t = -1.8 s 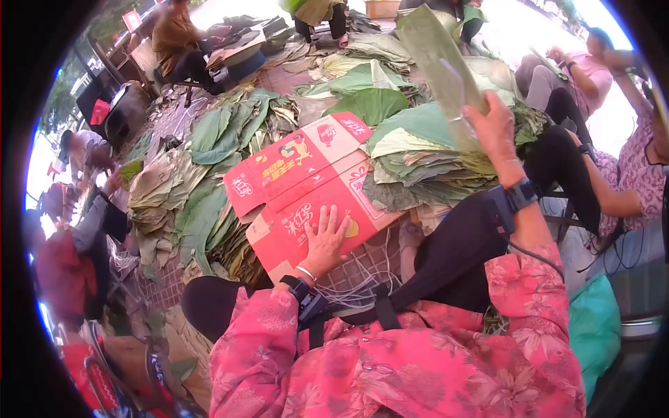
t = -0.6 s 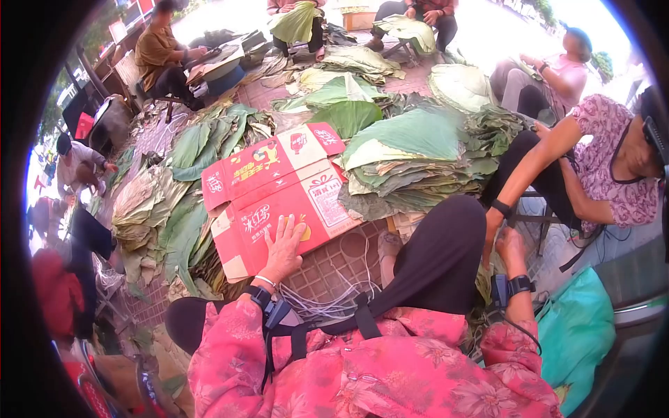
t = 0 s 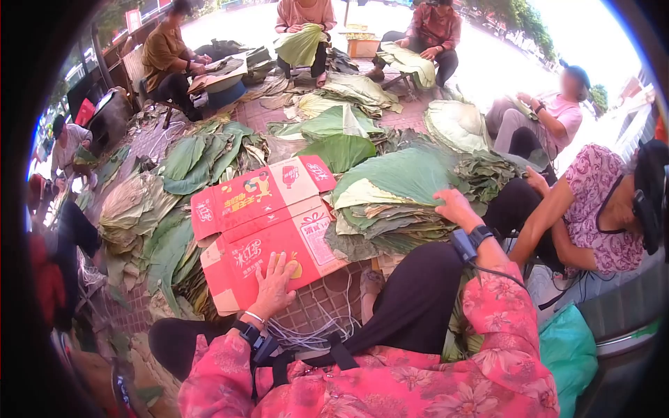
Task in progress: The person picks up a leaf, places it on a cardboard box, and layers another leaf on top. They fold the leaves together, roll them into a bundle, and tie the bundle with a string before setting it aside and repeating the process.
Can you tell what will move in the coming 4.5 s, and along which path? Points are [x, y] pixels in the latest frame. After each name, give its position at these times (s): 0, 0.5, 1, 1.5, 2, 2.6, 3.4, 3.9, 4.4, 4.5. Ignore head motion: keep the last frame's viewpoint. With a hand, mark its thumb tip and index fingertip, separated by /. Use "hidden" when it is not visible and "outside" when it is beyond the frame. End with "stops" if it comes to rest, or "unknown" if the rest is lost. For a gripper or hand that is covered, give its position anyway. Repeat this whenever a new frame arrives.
green lotus leaf with pale folded corner: [395, 177] [390, 151] [267, 214] [270, 215] stops
brown dried lotus leaf: hidden [389, 188] [389, 188] [389, 188] [389, 188] [389, 166] [324, 99] [256, 214] [260, 223] [262, 222]
left hand: [292, 295]/[294, 266] [291, 280]/[286, 260] [210, 247]/[220, 245] [231, 254]/[193, 245] [267, 268]/[261, 252] [269, 267]/[265, 252] [256, 262]/[251, 250] [246, 254]/[237, 248] [237, 256]/[227, 254] [235, 256]/[224, 252]
right hand: [439, 209]/[436, 198] [425, 140]/[427, 140] [282, 271]/[279, 266] [279, 282]/[276, 275] [382, 201]/[379, 191] [422, 181]/[424, 180] [343, 120]/[347, 120] [257, 259]/[257, 256] [268, 276]/[264, 269] [268, 277]/[264, 269]

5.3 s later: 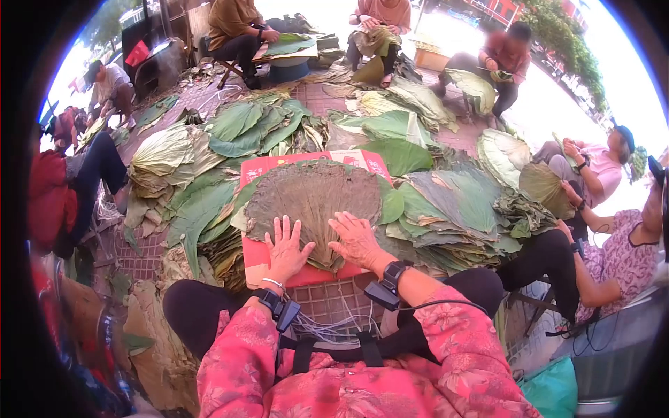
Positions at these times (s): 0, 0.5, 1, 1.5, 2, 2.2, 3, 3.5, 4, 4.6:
brown dried lotus leaf: [316, 204] [276, 203] stops
torn gray-brown lotus leaf: [455, 199] [455, 196] [455, 190] [374, 167] [342, 203] [341, 204] stops
green lotus leaf with small hole: hidden hidden hidden [448, 197] [448, 197] [448, 197] [448, 197] [446, 192] [445, 155] [324, 203]
right hand: [333, 246]/[333, 219] [476, 224]/[480, 217] [463, 216]/[464, 214] [388, 190]/[393, 192] [319, 261]/[321, 257] [315, 268]/[316, 258] [471, 234]/[473, 223] [471, 229]/[472, 221] [476, 130]/[475, 133] [319, 256]/[319, 248]

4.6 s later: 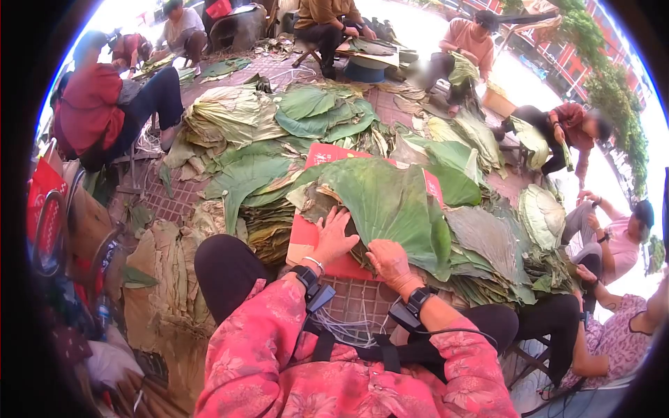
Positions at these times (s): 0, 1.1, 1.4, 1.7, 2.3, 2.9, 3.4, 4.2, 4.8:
green lotus leaf with small hole: [389, 207] [365, 176] [369, 202] [366, 208] [370, 205] stops
gray ribbed lotus leaf: [483, 235] [483, 235] [483, 235] [483, 235] [483, 235] [485, 230] [462, 161] [491, 154] [348, 209]
left hand: [357, 238]/[351, 216] [340, 201]/[339, 201] [331, 214]/[328, 218] [322, 220]/[314, 220] [369, 261]/[370, 240] [368, 262]/[369, 240] [373, 253]/[369, 232] [368, 254]/[369, 235] [306, 216]/[325, 213]
right hand: [369, 254]/[372, 246] [424, 222]/[419, 205] [412, 242]/[408, 226] [405, 255]/[399, 239] [449, 253]/[448, 229] [508, 242]/[509, 241] [489, 157]/[490, 157] [552, 154]/[554, 154] [426, 197]/[420, 202]

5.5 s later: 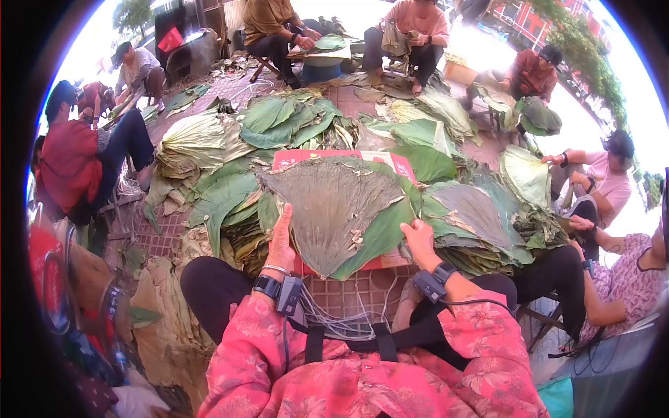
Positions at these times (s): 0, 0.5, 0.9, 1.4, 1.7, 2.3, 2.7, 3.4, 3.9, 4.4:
gray ribbed lotus leaf: [332, 209] [318, 194] [328, 200] [323, 201] [320, 200] [334, 187] [346, 175] [366, 105] [338, 193] [338, 202]
smooth green lotus leaf: [385, 232] [387, 211] [388, 211] [395, 201] [395, 198] [316, 241] [334, 226] [324, 192] [141, 176] [204, 157]
left hand: [288, 209]/[295, 204] [294, 214]/[291, 211] [295, 209]/[286, 203] [290, 212]/[282, 206] [290, 214]/[281, 207] [296, 221]/[284, 210] [286, 213]/[282, 202] [262, 157]/[273, 147] [110, 195]/[115, 172] [166, 135]/[179, 112]
right hand: [402, 223]/[407, 231] [412, 204]/[415, 212] [420, 197]/[429, 199] [370, 209]/[378, 204] [363, 197]/[367, 199] [372, 203]/[374, 208] [392, 174]/[396, 173] [421, 97]/[414, 91] [375, 219]/[379, 220] [378, 219]/[389, 214]

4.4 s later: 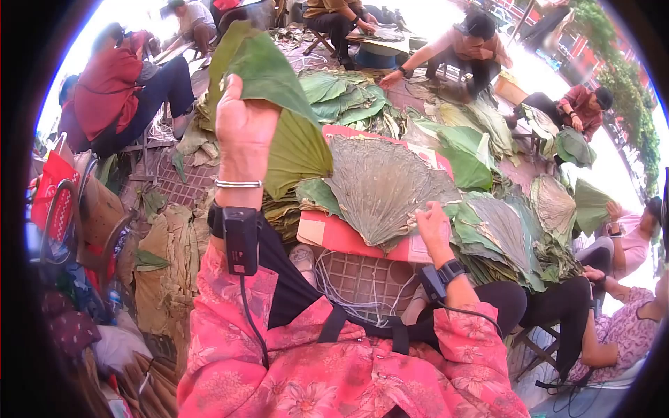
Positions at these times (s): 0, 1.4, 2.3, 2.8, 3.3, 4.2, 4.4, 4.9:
green lotus leaf with pale folded corner: hidden hidden hidden [442, 195] [424, 183] [387, 181] stops
green lotus leaf with small hole: [317, 194] [317, 194] [317, 194] [322, 173] [323, 177] [314, 178] [312, 180] [311, 183]
gray ribbed lotus leaf: [382, 186] [400, 187] [400, 187] [388, 175] [379, 167] [351, 152] [345, 154] [344, 166]
smooth green lotus leaf: [270, 104] [553, 194] [514, 230] stops
left hand: [231, 75]/[249, 56] [380, 176]/[377, 164] [390, 237]/[398, 213] [388, 242]/[396, 218] [399, 223]/[406, 205] [368, 195]/[363, 178] [369, 193]/[363, 176] [299, 206]/[294, 203]
right hand: [417, 212]/[427, 209] [570, 218]/[575, 214] [452, 240]/[448, 233] [426, 204]/[427, 197] [431, 191]/[429, 183] [383, 196]/[392, 179] [373, 196]/[380, 178] [368, 202]/[377, 181]

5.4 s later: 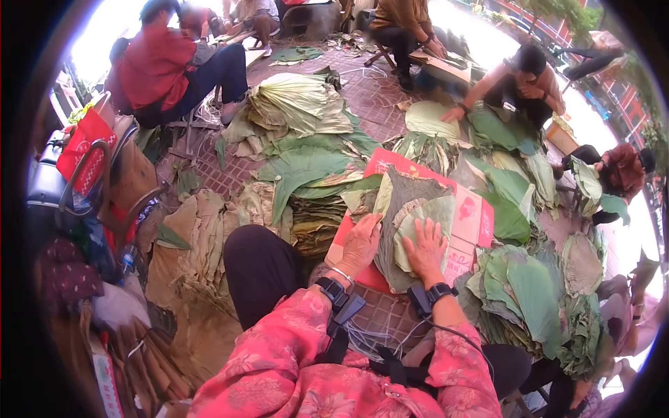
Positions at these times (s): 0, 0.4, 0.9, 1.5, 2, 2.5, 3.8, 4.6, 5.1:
gray ribbed lotus leaf: [402, 199] [382, 202] [385, 198] [408, 201] [445, 189] [446, 190] [446, 192] [431, 186] [439, 186]
left hand: [379, 231]/[378, 216] [361, 219]/[340, 211] [361, 215]/[352, 205] [379, 223]/[378, 209] [416, 266]/[409, 228] [404, 222]/[403, 219] [418, 261]/[415, 236] [407, 241]/[420, 226] [425, 241]/[424, 217]

